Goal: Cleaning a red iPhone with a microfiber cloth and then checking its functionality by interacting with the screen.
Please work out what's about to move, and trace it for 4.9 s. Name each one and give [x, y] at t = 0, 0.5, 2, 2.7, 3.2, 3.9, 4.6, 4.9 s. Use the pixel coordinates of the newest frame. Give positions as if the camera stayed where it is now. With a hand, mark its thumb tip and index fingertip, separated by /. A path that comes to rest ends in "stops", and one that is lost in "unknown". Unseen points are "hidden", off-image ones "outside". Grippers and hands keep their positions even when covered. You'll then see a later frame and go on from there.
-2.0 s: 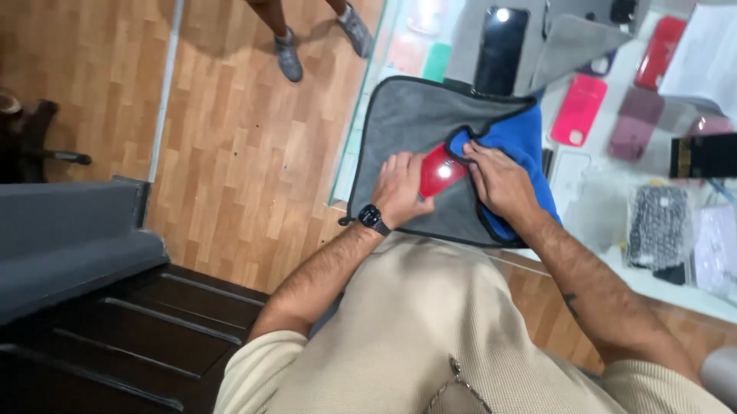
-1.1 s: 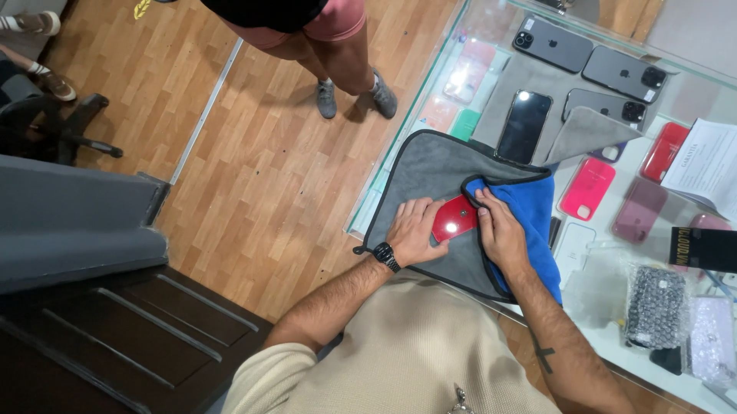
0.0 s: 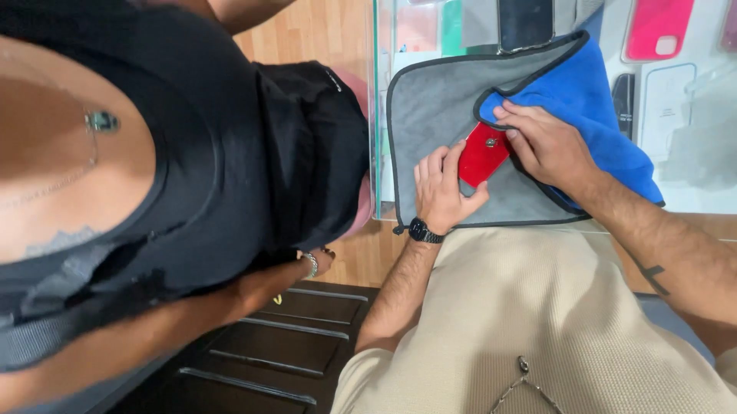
gray and blue microfiber cloth: [518, 140] [505, 135] [497, 122] [500, 128] stops

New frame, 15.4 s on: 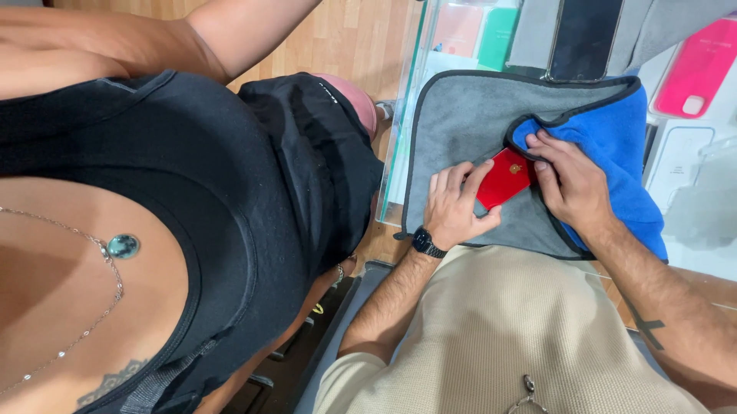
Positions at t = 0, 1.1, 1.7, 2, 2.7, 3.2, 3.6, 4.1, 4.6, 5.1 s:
gray and blue microfiber cloth: [532, 163] [528, 168] [527, 168] [528, 168] [528, 167] [525, 167] [521, 164] [517, 166] [515, 176] [515, 178]
right hand: [541, 160]/[531, 148] [540, 162]/[529, 149] [541, 162]/[531, 148] [541, 161]/[532, 147] [542, 163]/[532, 144] [542, 162]/[533, 145] [551, 154]/[539, 143] [558, 154]/[545, 139] [535, 165]/[526, 138] [539, 179]/[526, 160]

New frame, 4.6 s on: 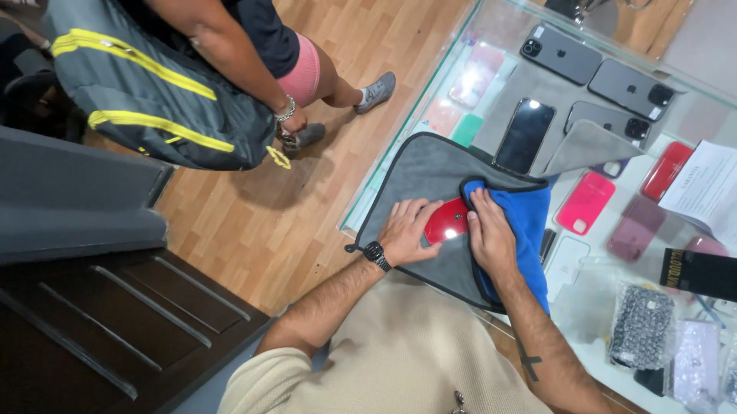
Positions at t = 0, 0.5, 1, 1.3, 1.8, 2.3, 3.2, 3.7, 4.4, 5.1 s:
red iPhone: [450, 220] [448, 221] [447, 222] [441, 223] [446, 213] [443, 222] [427, 233] [433, 216] [437, 212] [440, 208]
left hand: [439, 245]/[443, 201] [437, 245]/[442, 201] [437, 246]/[443, 201] [435, 245]/[442, 200] [432, 243]/[442, 198] [434, 239]/[433, 195] [429, 239]/[431, 194] [418, 245]/[425, 196] [430, 244]/[425, 191] [430, 247]/[433, 193]
right hand: [473, 214]/[472, 193] [473, 226]/[468, 209] [463, 218]/[461, 200] [453, 243]/[447, 227] [456, 244]/[452, 232] [460, 219]/[454, 208] [426, 231]/[417, 218] [444, 250]/[435, 234] [427, 234]/[421, 214] [442, 251]/[428, 233]

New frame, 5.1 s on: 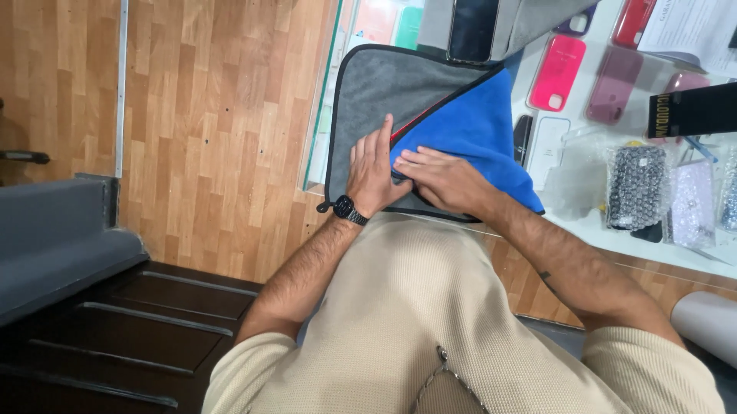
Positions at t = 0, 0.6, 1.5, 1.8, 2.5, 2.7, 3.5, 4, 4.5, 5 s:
red iPhone: [403, 132] [410, 135] [421, 139] [419, 136] [424, 136] [419, 130] [406, 136] [399, 140] [409, 156] [410, 157]
gray and blue microfiber cloth: [426, 133] [425, 132] [422, 149] [421, 149] [426, 147] [421, 146] [422, 132] [420, 129] [421, 131] [426, 145]
right hand: [418, 180]/[397, 166] [403, 168]/[388, 147] [437, 154]/[429, 145] [443, 163]/[431, 154] [447, 173]/[434, 163] [418, 187]/[406, 178] [403, 169]/[388, 152] [413, 175]/[399, 162] [415, 150]/[396, 142] [417, 157]/[406, 143]

